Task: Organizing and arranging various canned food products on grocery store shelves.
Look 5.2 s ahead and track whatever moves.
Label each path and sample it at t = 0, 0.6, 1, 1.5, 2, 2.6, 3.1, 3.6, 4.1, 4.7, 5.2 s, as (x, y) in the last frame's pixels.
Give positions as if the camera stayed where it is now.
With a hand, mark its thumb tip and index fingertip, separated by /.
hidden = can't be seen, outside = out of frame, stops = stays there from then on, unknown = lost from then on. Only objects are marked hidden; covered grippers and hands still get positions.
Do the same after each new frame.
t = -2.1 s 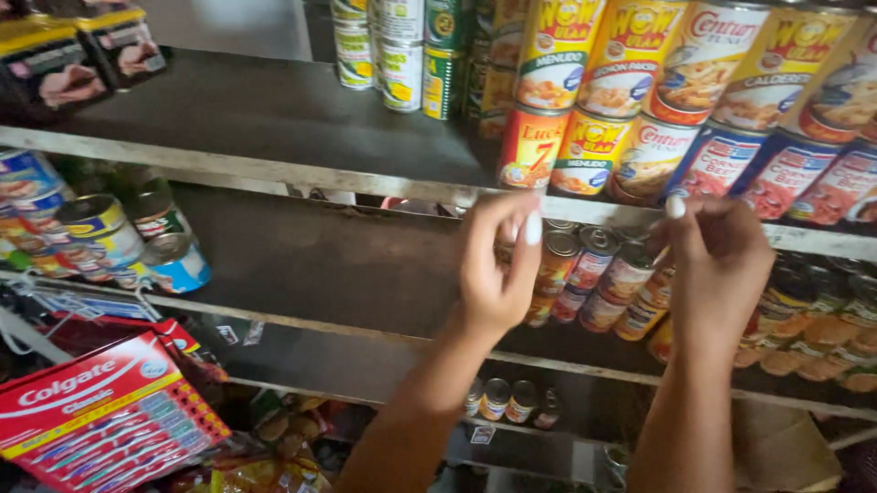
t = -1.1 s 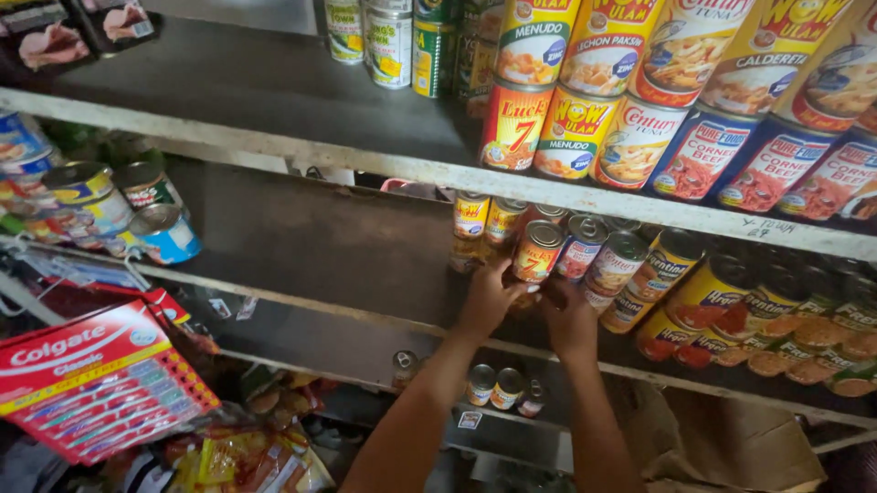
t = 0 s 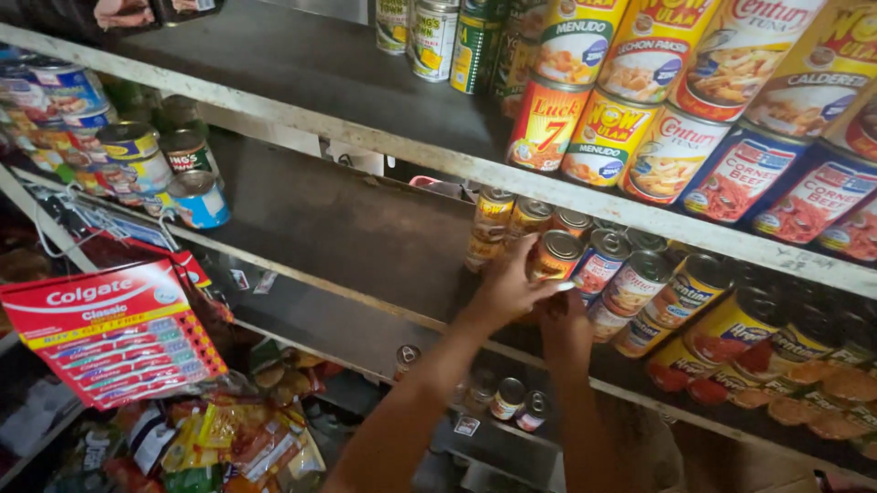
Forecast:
red Lucky 7 can: (554, 259) (409, 199) (406, 223) (400, 230) (398, 238) (404, 231) (358, 264) (370, 273) (320, 221) (413, 80) (417, 68)
yellow Wow Ulam Mechado can: (492, 214) (492, 214) (492, 214) (439, 220) (422, 211) (439, 212) (418, 221) (427, 223) (399, 168) outside outside
left hand: (564, 280)/(546, 242) (438, 221)/(424, 194) (437, 253)/(419, 219) (426, 241)/(418, 218) (423, 243)/(418, 221) (410, 229)/(417, 215) (370, 255)/(377, 228) (382, 259)/(386, 228) (359, 236)/(363, 188) (437, 60)/(441, 43) (426, 92)/(420, 53)
right hand: (537, 300)/(545, 289) (519, 266)/(550, 256) (502, 215)/(517, 197) (440, 214)/(460, 233) (419, 209)/(432, 184) (441, 261)/(447, 241) (426, 298)/(437, 252) (429, 299)/(449, 268) unknown

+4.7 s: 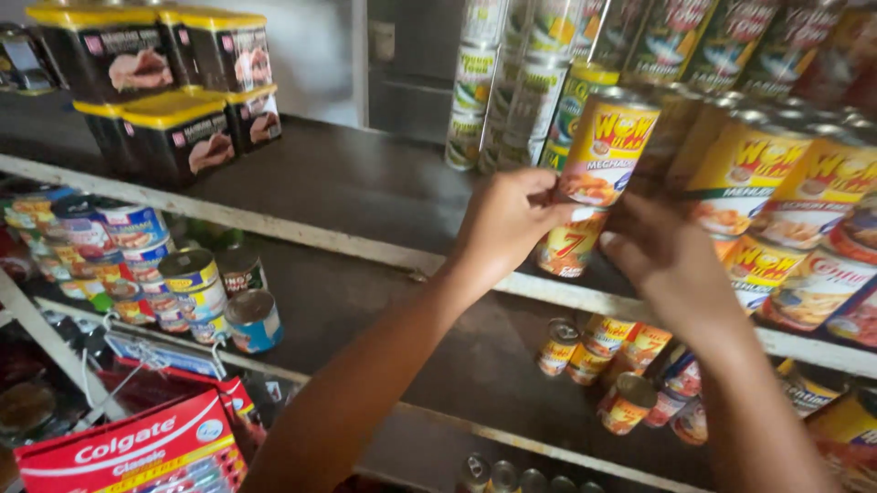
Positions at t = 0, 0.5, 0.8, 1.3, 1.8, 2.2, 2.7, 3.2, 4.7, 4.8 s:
red Lucky 7 can: (571, 240) (565, 225) (569, 212) (573, 190) (570, 193) stops
red Lucky 7 can: (626, 404) (626, 404) (626, 404) (626, 404) (626, 404) (626, 404) (620, 399) (595, 389) (534, 390) (534, 389)
yellow Wow Ulam Mechado can: (607, 148) (595, 148) (599, 144) (596, 126) stops
yellow Wow Ulam Afritada can: (608, 333) (608, 333) (608, 333) (608, 333) (608, 333) (608, 333) (604, 338) (592, 341) (552, 347) (550, 346)
left hand: (577, 212)/(575, 195) (556, 236)/(544, 200) (549, 224)/(551, 200) (551, 178)/(555, 170) (607, 197)/(603, 163) (599, 379)/(608, 364) (619, 330)/(600, 306) (598, 342)/(579, 304) (540, 383)/(538, 345) (538, 389)/(534, 352)
right hand: (610, 242)/(604, 197) (582, 260)/(612, 196) (568, 251)/(594, 215) (553, 219)/(584, 196) (648, 274)/(641, 243) (668, 391)/(672, 399) (609, 402)/(630, 387) (582, 391)/(611, 374) (551, 385)/(555, 357) (549, 383)/(555, 358)

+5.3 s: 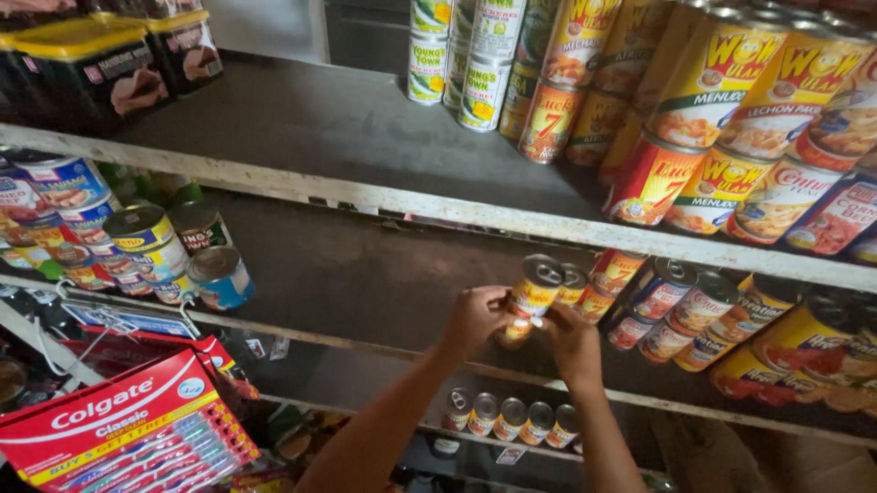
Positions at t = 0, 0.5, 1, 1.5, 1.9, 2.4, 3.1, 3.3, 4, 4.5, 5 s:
red Lucky 7 can: (518, 326) (558, 335) (557, 168) (564, 152) (588, 143) (581, 146) stops
yellow Wow Ulam Afritada can: (536, 286) (621, 256) (600, 53) (608, 42) (626, 55) (623, 47) stops
yellow Wow Ulam Caldereta can: (569, 283) (569, 283) (569, 283) (569, 283) (569, 283) (569, 283) (534, 270) (529, 278) (481, 286) (481, 296) (476, 309)
red Lucky 7 can: (617, 270) (617, 270) (617, 270) (617, 270) (617, 270) (617, 270) (617, 270) (617, 270) (617, 270) (609, 265) (498, 266)
left hand: (520, 317)/(518, 295) (564, 320)/(558, 280) (576, 126)/(553, 120) (551, 155)/(538, 131) (569, 142)/(561, 128) (611, 152)/(607, 110) (544, 287)/(529, 242) (535, 285)/(523, 254) (490, 291)/(472, 258) (489, 301)/(476, 269) (492, 313)/(478, 274)
right hand: (540, 324)/(546, 305) (619, 329)/(631, 276) (595, 116)/(601, 96) (585, 185)/(609, 142) (578, 192)/(597, 140) (699, 280)/(682, 254) (566, 307)/(576, 285) (574, 297)/(577, 287) (610, 256)/(625, 234) (611, 235)/(615, 215) (509, 264)/(510, 243)

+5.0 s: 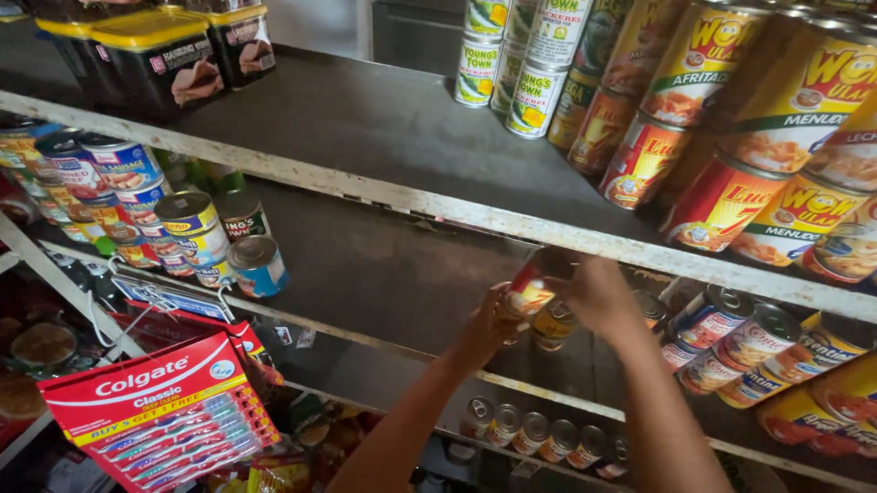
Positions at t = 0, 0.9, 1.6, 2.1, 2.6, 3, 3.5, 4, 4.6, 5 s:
yellow Wow Ulam Caldereta can: (510, 323) (485, 296) (504, 287) (507, 286) (511, 285) (559, 324) (657, 7) (607, 47) (587, 24) (601, 22)
red Lucky 7 can: (539, 283) (527, 278) (497, 332) (493, 328) (495, 330) (528, 378) (586, 159) (565, 155) (559, 112) (571, 107)
left hand: (525, 328)/(513, 287) (507, 305)/(494, 282) (510, 297)/(496, 259) (500, 324)/(487, 294) (491, 309)/(488, 290) (518, 361)/(514, 323) (597, 90)/(596, 65) (557, 148)/(543, 126) (536, 114)/(529, 99) (551, 109)/(543, 93)
right hand: (548, 281)/(550, 259) (512, 297)/(543, 258) (479, 330)/(496, 305) (495, 326)/(508, 300) (526, 324)/(521, 304) (562, 379)/(579, 343) (632, 124)/(660, 96) (603, 162)/(639, 123) (555, 163)/(572, 126) (567, 164)/(579, 124)

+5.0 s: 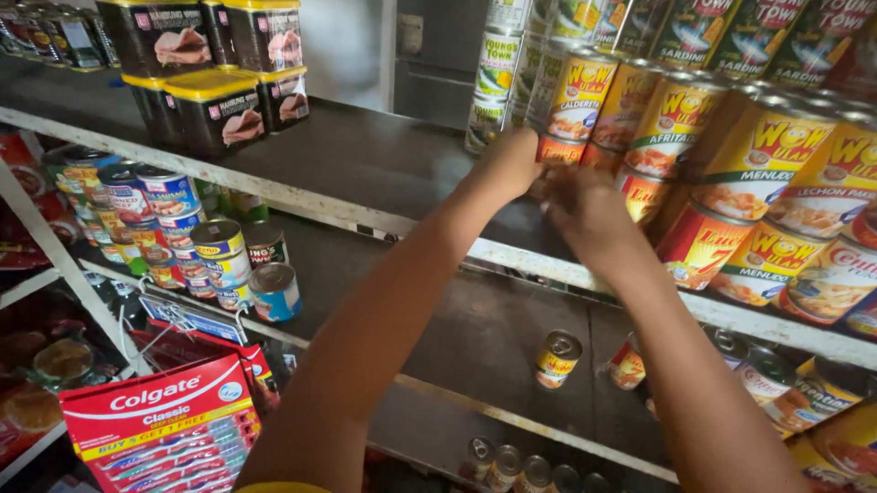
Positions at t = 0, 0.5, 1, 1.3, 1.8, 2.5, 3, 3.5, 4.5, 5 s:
yellow Wow Ulam Caldereta can: (580, 96) (563, 127) stops
yellow Wow Ulam Menudo can: (558, 359) (558, 359) (559, 351) (533, 359) (507, 347) (569, 322) (567, 330) (568, 328) (722, 183) (602, 131)
red Lucky 7 can: (628, 363) (628, 363) (626, 356) (587, 359) (553, 361) (550, 367) (548, 371) (549, 368) (615, 295) (564, 220)
left hand: (542, 163)/(536, 149) (559, 368)/(567, 350) (571, 368)/(553, 327) (545, 377)/(537, 343) (517, 368)/(504, 332) (570, 348)/(567, 312) (566, 360)/(560, 320) (561, 364)/(561, 327) (631, 277)/(617, 215) (575, 186)/(567, 169)
right hand: (554, 209)/(563, 176) (648, 359)/(647, 340) (636, 355)/(651, 315) (597, 360)/(602, 316) (546, 379)/(563, 345) (539, 385)/(551, 364) (540, 386)/(553, 365) (544, 384)/(556, 351) (657, 300)/(687, 263) (585, 202)/(605, 182)

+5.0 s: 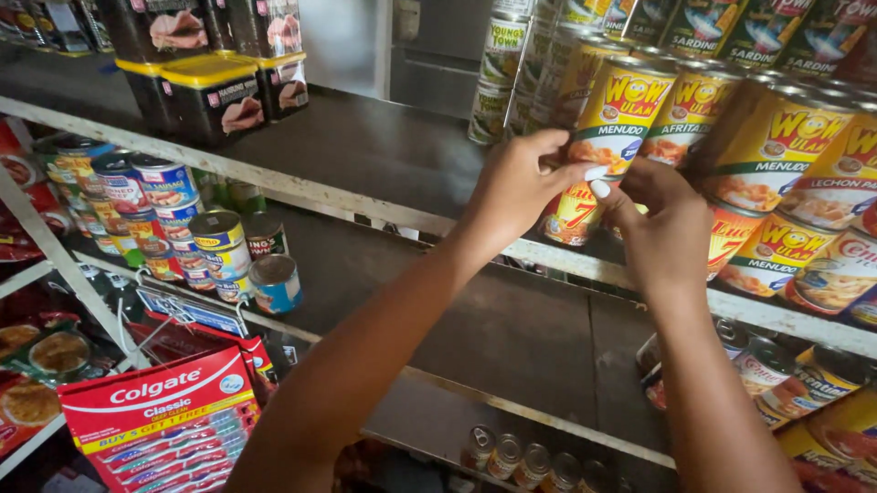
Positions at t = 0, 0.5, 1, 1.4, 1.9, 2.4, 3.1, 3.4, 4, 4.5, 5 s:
yellow Wow Ulam Menudo can: (619, 118) (617, 100) (629, 97) (607, 131) stops
red Lucky 7 can: (577, 208) (582, 180) (598, 171) (583, 184) stops
blue corned beef can: (709, 341) (709, 341) (709, 341) (709, 341) (698, 354) (665, 347) (568, 322) (569, 327) (570, 328) (603, 347) (550, 359)
blue corned beef can: hidden hidden hidden hidden (670, 383) (635, 384) (545, 353) (546, 352) (546, 353) (522, 320) (561, 315)
left hand: (589, 174)/(582, 156) (570, 187)/(552, 170) (586, 174)/(574, 148) (645, 385)/(654, 365) (689, 386)/(663, 348) (646, 380)/(632, 352) (552, 369)/(539, 327) (551, 371)/(547, 324) (556, 368)/(548, 327) (518, 319)/(509, 294) (554, 336)/(554, 287)
right hand: (599, 190)/(620, 170) (588, 219)/(595, 196) (590, 228)/(605, 196) (649, 383)/(661, 362) (723, 422)/(746, 413) (671, 390)/(712, 367) (555, 349)/(567, 325) (561, 355)/(576, 329) (552, 358)/(577, 325) (584, 367)/(610, 346) (533, 379)/(556, 354)

